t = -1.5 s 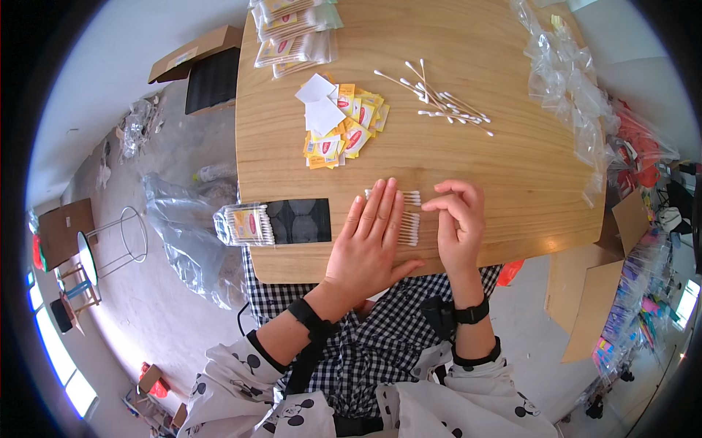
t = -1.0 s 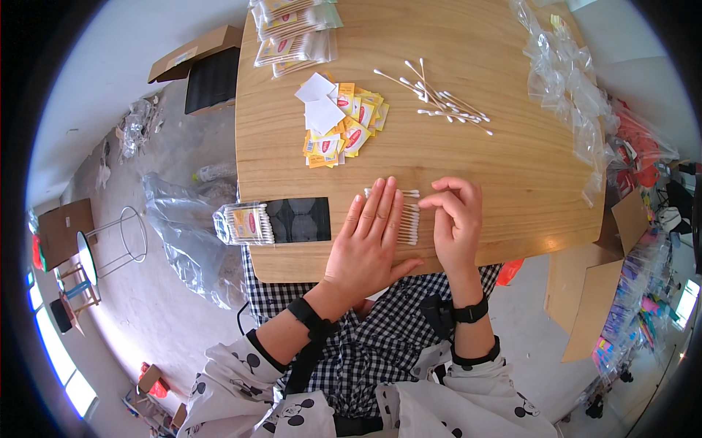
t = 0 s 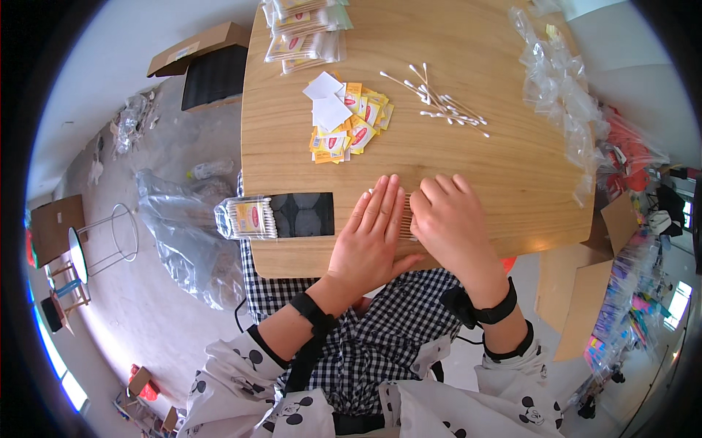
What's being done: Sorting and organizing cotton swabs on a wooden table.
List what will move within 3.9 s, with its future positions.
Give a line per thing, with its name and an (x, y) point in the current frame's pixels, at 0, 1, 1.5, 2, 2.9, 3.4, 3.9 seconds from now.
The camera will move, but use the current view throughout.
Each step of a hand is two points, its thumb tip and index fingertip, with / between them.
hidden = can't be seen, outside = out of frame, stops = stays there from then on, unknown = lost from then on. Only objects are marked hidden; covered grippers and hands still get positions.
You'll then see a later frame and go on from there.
row of cotton swabs: (404, 217) (382, 223) (382, 221) (309, 214) (291, 215) hidden hidden
clear swab packet with yellow label: (247, 218) (247, 218) (247, 218) (277, 215) (279, 216) (271, 217) (271, 216)
right hand: (423, 213)/(425, 212) (392, 186)/(399, 145) (401, 187)/(389, 146) (330, 180)/(313, 136) (301, 180)/(287, 142) (287, 180)/(274, 143) (270, 180)/(282, 136)

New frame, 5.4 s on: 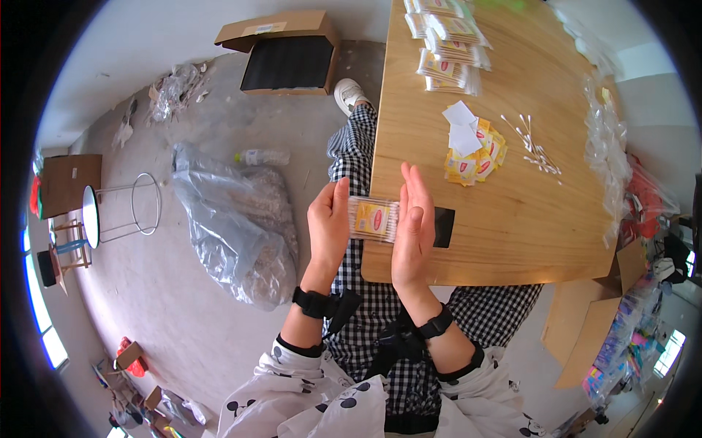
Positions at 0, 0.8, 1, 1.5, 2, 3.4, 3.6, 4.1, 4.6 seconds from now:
small bunch of cotton swabs: (534, 150) (517, 140) (531, 164) (538, 182) (538, 186) (516, 221) (516, 221) (518, 221) (502, 219)
left hand: (344, 178)/(343, 203) (484, 200)/(493, 163) (504, 187)/(525, 157) (504, 166)/(513, 165) (508, 213)/(520, 209) (502, 207)/(481, 164) (496, 199)/(483, 164) (535, 234)/(513, 182) unknown
right hand: (427, 211)/(421, 169) (512, 153)/(515, 137) (517, 173)/(521, 154) (545, 196)/(548, 189) (549, 201)/(551, 193) (554, 243)/(554, 218) (557, 244)/(554, 216) (541, 236)/(549, 217) (523, 238)/(528, 231)

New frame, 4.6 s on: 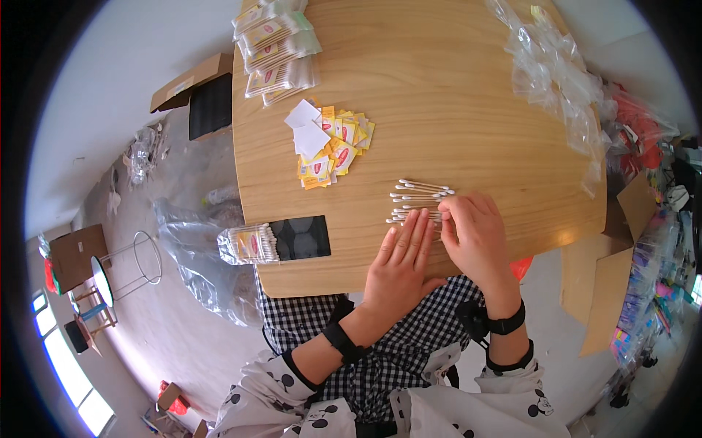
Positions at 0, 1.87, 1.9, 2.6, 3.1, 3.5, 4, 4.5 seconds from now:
small bunch of cotton swabs: (419, 203) (417, 197) (416, 196) (430, 198) (432, 215) (428, 212) (422, 208) (420, 206)
right hand: (447, 219)/(446, 211) (487, 233)/(484, 223) (488, 234)/(486, 225) (552, 277)/(556, 265) (493, 191)/(493, 190) (478, 202)/(477, 181) (491, 220)/(476, 182) (484, 215)/(467, 177)

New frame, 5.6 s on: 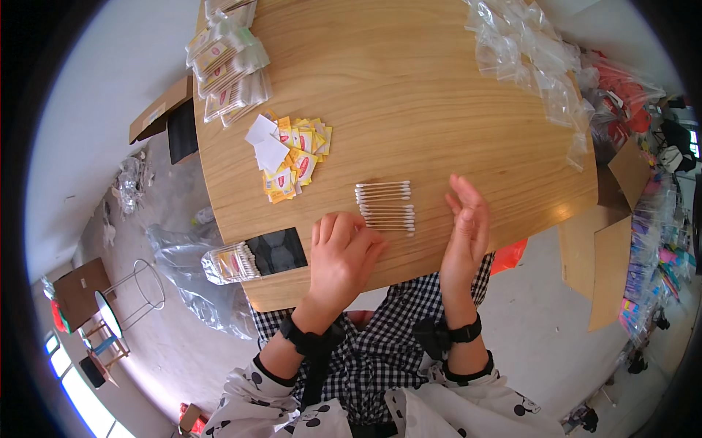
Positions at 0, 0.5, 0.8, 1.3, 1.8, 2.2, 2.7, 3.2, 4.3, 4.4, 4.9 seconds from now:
small bunch of cotton swabs: (386, 207) (382, 203) (382, 217) (397, 215) stops
single cotton swab: hidden hidden hidden hidden hidden hidden hidden hidden (401, 236) (417, 237) hidden
left hand: (383, 246)/(376, 244) (345, 205)/(342, 152) (350, 235)/(341, 172) (418, 263)/(378, 199) stops
right hand: (469, 207)/(463, 178) (442, 195)/(422, 150) (455, 224)/(430, 170) (475, 210)/(475, 184) (431, 223)/(420, 226) (414, 221)/(417, 219) (440, 226)/(441, 218) (503, 252)/(503, 240) (419, 234)/(424, 231) (443, 240)/(448, 236) (500, 246)/(488, 230)

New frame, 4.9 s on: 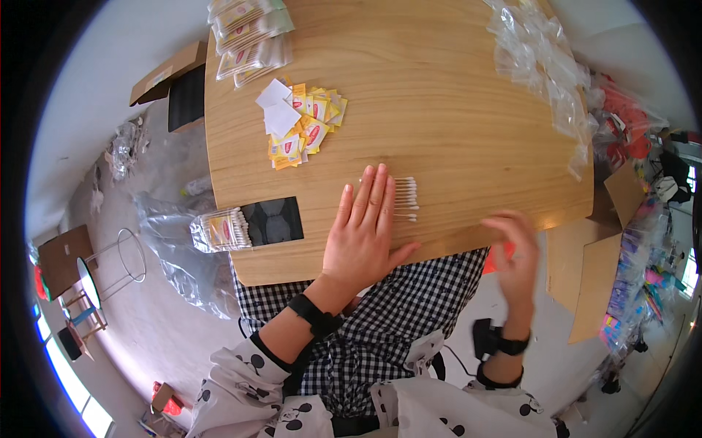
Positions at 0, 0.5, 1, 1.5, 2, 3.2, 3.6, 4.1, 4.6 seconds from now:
small bunch of cotton swabs: (404, 197) (403, 200) (403, 203) (404, 204) (404, 204) (387, 211) (381, 203) stops
right hand: (499, 241)/(490, 224) (436, 214)/(423, 208) (436, 210)/(426, 207) (436, 200)/(424, 195) (434, 200)/(423, 191) (474, 206)/(444, 165) (391, 212)/(423, 164) (402, 173)/(414, 132) (448, 189)/(463, 145)

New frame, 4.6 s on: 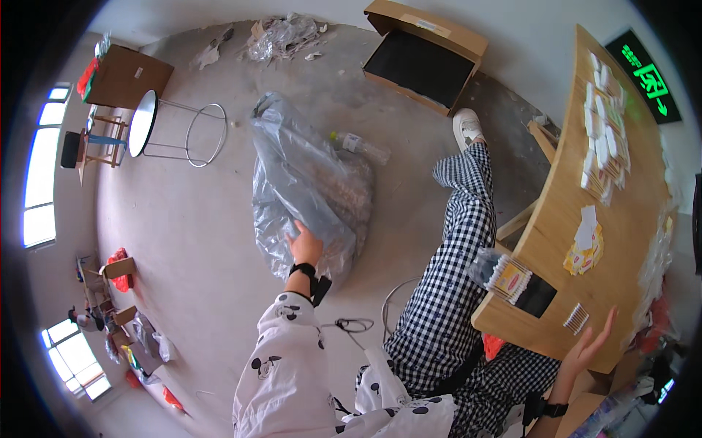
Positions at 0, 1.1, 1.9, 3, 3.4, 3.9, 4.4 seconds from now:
large translucent plastic bag: (311, 195) (343, 223) (333, 227) (354, 232) (350, 226) stops
large clump of cotton swabs: hidden hidden (339, 249) (360, 257) stops
left hand: (321, 243)/(300, 224) (378, 244)/(378, 235) (318, 240)/(310, 246) (339, 272)/(328, 273) (361, 257)/(339, 259) (357, 258)/(339, 259) (365, 261)/(346, 258)
right hand: (594, 327)/(614, 310) (410, 304)/(406, 277) (501, 358)/(502, 347) (501, 351)/(500, 337) (503, 350)/(501, 336) (505, 347)/(506, 334) (500, 357)/(501, 346)

